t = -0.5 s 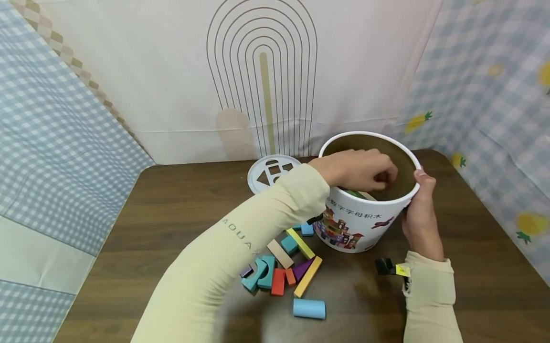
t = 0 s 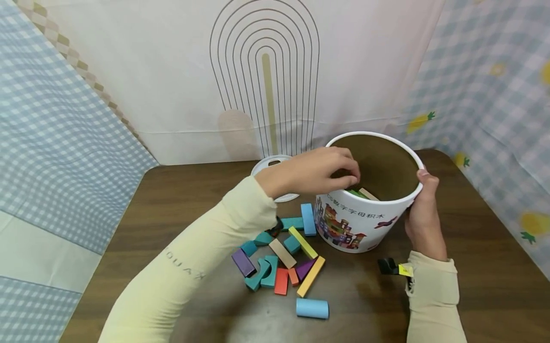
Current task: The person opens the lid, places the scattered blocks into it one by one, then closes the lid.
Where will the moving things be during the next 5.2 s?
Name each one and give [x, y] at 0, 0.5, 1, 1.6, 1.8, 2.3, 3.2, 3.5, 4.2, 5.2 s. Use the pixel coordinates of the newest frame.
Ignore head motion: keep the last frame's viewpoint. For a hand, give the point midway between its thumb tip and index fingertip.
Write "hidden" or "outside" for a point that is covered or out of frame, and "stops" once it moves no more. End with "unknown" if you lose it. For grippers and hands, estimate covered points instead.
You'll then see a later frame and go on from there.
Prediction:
lime green cube block: [260, 225] [260, 225] [260, 225] [258, 224] [258, 220] [270, 205] [361, 162] [367, 172] hidden hidden
left hand: [359, 184] [307, 190] [265, 221] [264, 223] [264, 220] [274, 206] [365, 162] [370, 172] [357, 197] [391, 163]

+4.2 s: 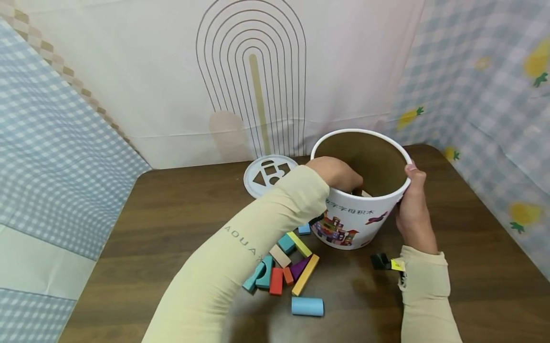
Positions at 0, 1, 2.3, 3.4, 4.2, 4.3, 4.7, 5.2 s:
short orange cylinder block: hidden hidden [267, 228] [269, 211] [326, 155] [339, 156] [353, 172] hidden
left hand: [349, 194] [381, 159] [270, 229] [271, 212] [329, 159] [340, 159] [359, 172] [348, 193]

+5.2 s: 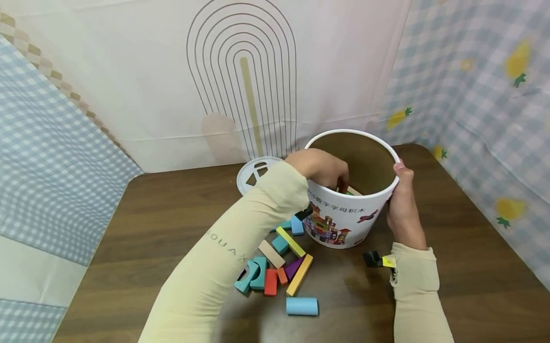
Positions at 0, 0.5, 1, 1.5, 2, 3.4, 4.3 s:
teal rectangular block: [249, 240] [249, 240] [249, 240] [249, 240] [249, 240] [269, 192] [349, 172]
left hand: [340, 193] [346, 194] [331, 150] [264, 201] [250, 236] [270, 194] [354, 170]

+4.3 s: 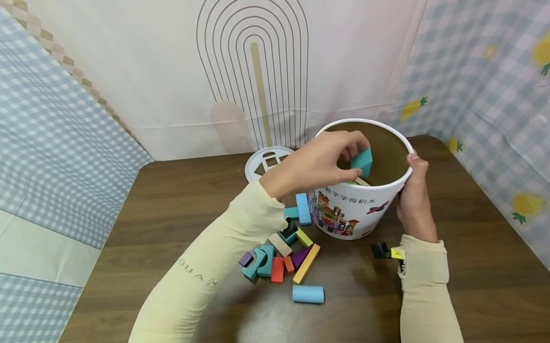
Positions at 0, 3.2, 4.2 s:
small teal-blue block: hidden [246, 235] [309, 173]
left hand: [367, 161] [250, 234] [308, 175]

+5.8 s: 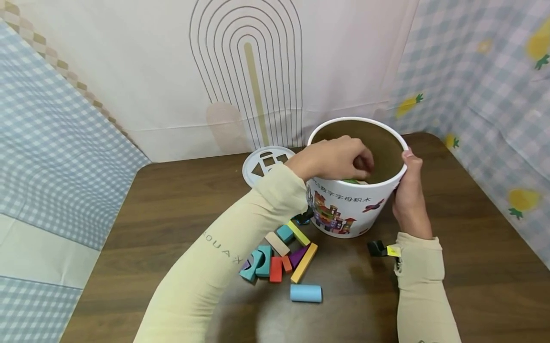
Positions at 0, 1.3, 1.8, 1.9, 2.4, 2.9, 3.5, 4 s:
purple rectangular block: [246, 265] [246, 265] [238, 262] [236, 264] [239, 254] [278, 200] [341, 162] hidden
left hand: [371, 174] [254, 231] [239, 257] [237, 260] [240, 251] [274, 199] [334, 160] unknown

